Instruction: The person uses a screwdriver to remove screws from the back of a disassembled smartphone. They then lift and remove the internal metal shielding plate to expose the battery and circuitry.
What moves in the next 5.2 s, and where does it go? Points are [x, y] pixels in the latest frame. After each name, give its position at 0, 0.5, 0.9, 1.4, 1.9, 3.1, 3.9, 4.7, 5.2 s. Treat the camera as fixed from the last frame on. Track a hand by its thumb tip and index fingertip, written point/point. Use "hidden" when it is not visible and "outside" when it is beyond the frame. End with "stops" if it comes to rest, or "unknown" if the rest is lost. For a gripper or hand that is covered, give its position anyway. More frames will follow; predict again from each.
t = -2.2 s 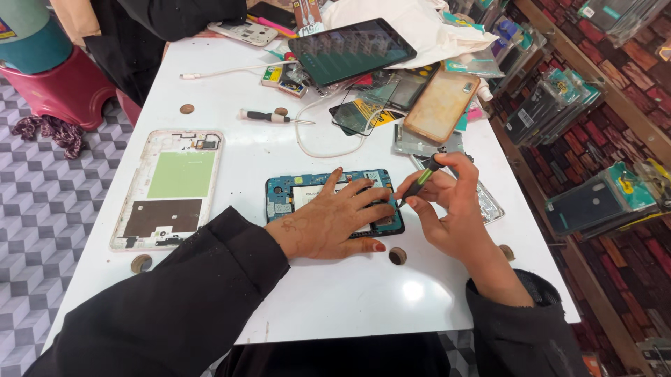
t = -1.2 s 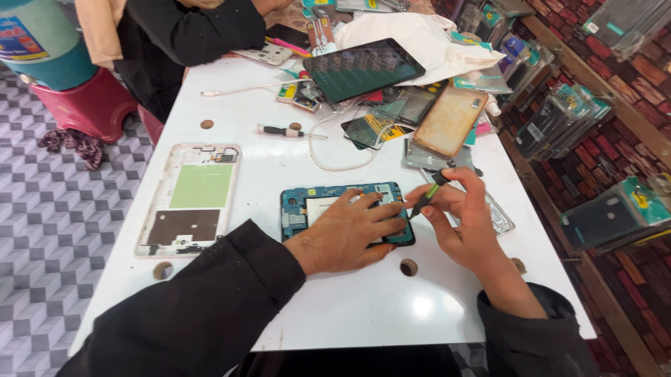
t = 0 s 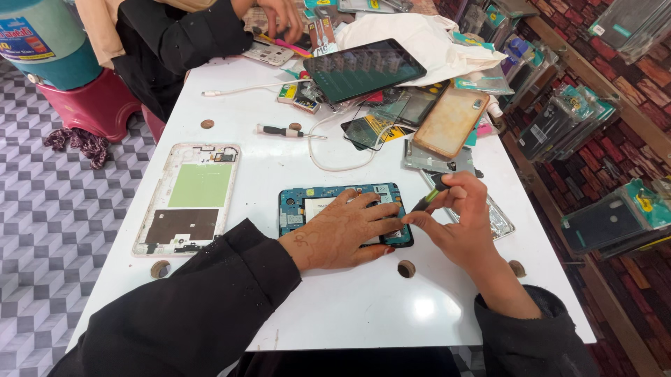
black and green precision screwdriver: [429, 198] [426, 203] [430, 195] [435, 190] [443, 192] [463, 182] [472, 173] [437, 188] [332, 156]
left hand: [390, 254]/[402, 227] [388, 254]/[401, 227] [388, 254]/[398, 229] [389, 254]/[397, 229] [389, 252]/[397, 229] [376, 252]/[385, 216] [399, 262]/[403, 230] [293, 209]/[279, 195] [291, 207]/[276, 195]
right hand: [408, 213]/[446, 174] [406, 216]/[441, 177] [411, 209]/[445, 173] [414, 206]/[455, 168] [430, 197]/[469, 171] [487, 164]/[472, 167] [482, 173]/[476, 162] [451, 183]/[442, 177] [323, 173]/[350, 121]

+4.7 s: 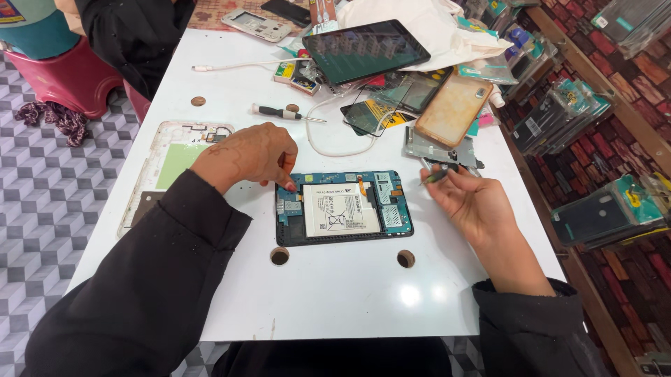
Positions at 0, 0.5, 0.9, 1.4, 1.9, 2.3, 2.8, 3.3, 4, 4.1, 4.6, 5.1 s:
black and green precision screwdriver: [437, 175] [334, 140] [323, 140] [350, 154] [339, 151] [324, 165] [323, 167] [312, 175] [316, 174] [314, 170] [307, 181] [307, 173]
opened tablet with blue circuit board and white battery: [343, 207] [343, 207] [346, 207] [369, 220] [373, 221] [369, 223] [369, 223] [369, 223] [369, 223] [369, 223] [363, 220] [362, 218]
left hand: [292, 193]/[278, 179] [290, 191]/[274, 179] [286, 187]/[280, 176] [306, 204]/[307, 189] [308, 207]/[312, 189] [305, 212]/[309, 187] [305, 214]/[308, 188] [306, 214]/[306, 185] [304, 215]/[310, 189] [304, 214]/[308, 189] [297, 201]/[299, 186] [294, 201]/[290, 187]
right hand: [452, 170]/[442, 164] [324, 157]/[353, 103] [309, 149]/[341, 108] [338, 159]/[367, 121] [323, 166]/[354, 112] [313, 183]/[334, 129] [311, 185]/[333, 131] [304, 198]/[315, 147] [307, 198]/[322, 138] [309, 193]/[320, 136] [303, 201]/[314, 154] [309, 189]/[314, 143]

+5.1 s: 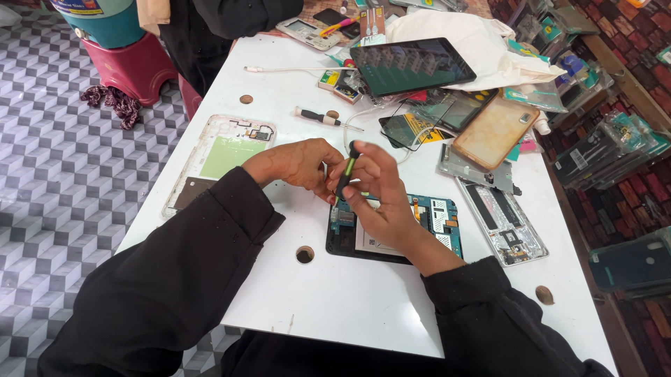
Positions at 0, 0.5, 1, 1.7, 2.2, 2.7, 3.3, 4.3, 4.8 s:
black and green precision screwdriver: [346, 174] [346, 171] [350, 173] [349, 174] [346, 178] [354, 172] [372, 161] stops
left hand: [326, 200]/[324, 186] [329, 205]/[324, 183] [325, 205]/[328, 185] [323, 217]/[334, 206] [331, 212]/[334, 202] [330, 212]/[332, 201] [329, 208]/[338, 205] [331, 205]/[336, 203] [325, 186]/[332, 187]
right hand: [345, 189]/[358, 145] [346, 186]/[361, 137] [355, 185]/[361, 141] [350, 182]/[362, 141] [341, 191]/[353, 152] [347, 189]/[369, 144] [358, 173]/[395, 131] stops

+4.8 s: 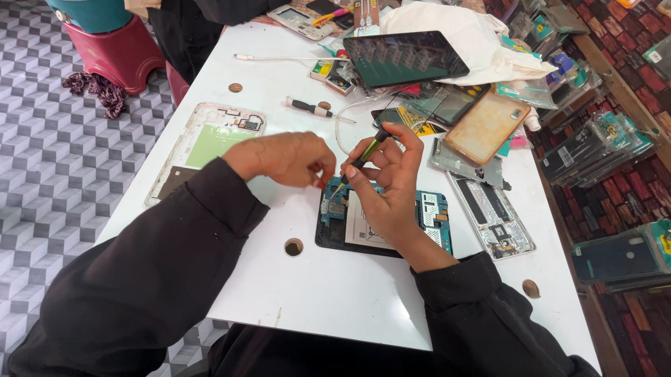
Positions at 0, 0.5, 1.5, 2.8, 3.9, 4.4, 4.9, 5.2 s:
black and green precision screwdriver: [362, 159] [357, 160] [355, 160] [350, 161] [339, 176] stops
left hand: [314, 183]/[321, 184] [287, 138]/[292, 136] [299, 144]/[302, 140] [313, 141]/[308, 135] [317, 204]/[290, 194] stops
right hand: [350, 170]/[385, 126] [343, 171]/[373, 128] [341, 172]/[370, 129] [338, 181]/[369, 125] [330, 197]/[351, 145] [329, 197]/[350, 147] [329, 197]/[349, 147] [331, 193]/[355, 145]

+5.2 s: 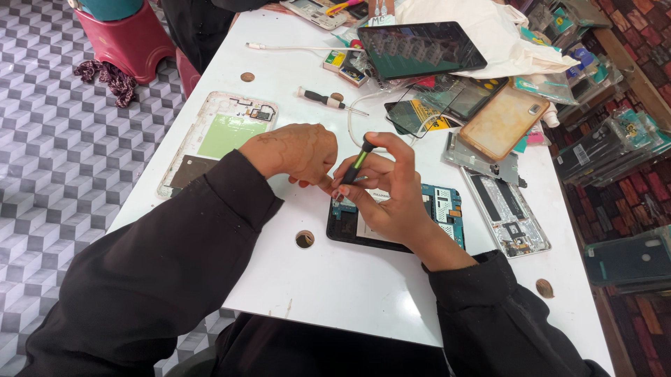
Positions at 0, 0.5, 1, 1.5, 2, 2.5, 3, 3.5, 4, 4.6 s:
black and green precision screwdriver: [354, 168] [375, 153] [413, 124] [472, 112] [510, 155] [498, 155] stops
left hand: [330, 199]/[302, 185] [332, 208]/[338, 199] [324, 142]/[334, 140] [314, 140]/[326, 132] [366, 150]/[369, 134] [446, 251]/[449, 209] [444, 257]/[455, 209] stops
right hand: [343, 186]/[370, 137] [357, 172]/[399, 122] [392, 144]/[441, 92] [453, 128]/[500, 77] [482, 168]/[547, 124] [474, 170]/[529, 127] stops

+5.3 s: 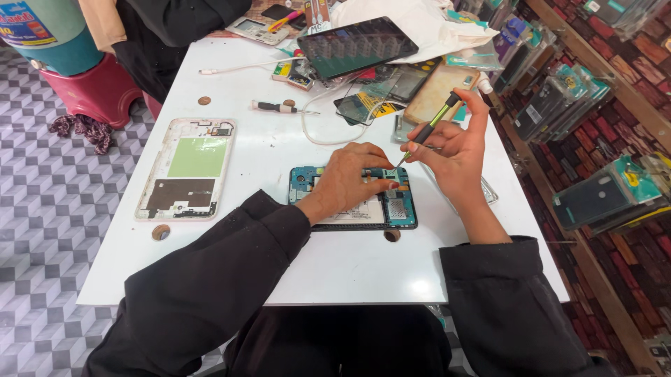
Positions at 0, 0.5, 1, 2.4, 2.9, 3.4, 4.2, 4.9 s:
black and green precision screwdriver: [432, 125] [436, 125] [430, 134] [429, 134] [430, 142] [431, 141] [425, 138] [431, 137]
left hand: [393, 187]/[390, 171] [318, 139]/[323, 138] [395, 207]/[401, 183] [399, 213]/[399, 175] [397, 213]/[401, 178] stops
right hand: [412, 147]/[455, 92] [414, 145]/[462, 92] [417, 151]/[449, 99] [413, 154]/[444, 100] [431, 152]/[450, 114] [430, 153]/[448, 112] [418, 152]/[449, 102] [427, 153]/[446, 108]

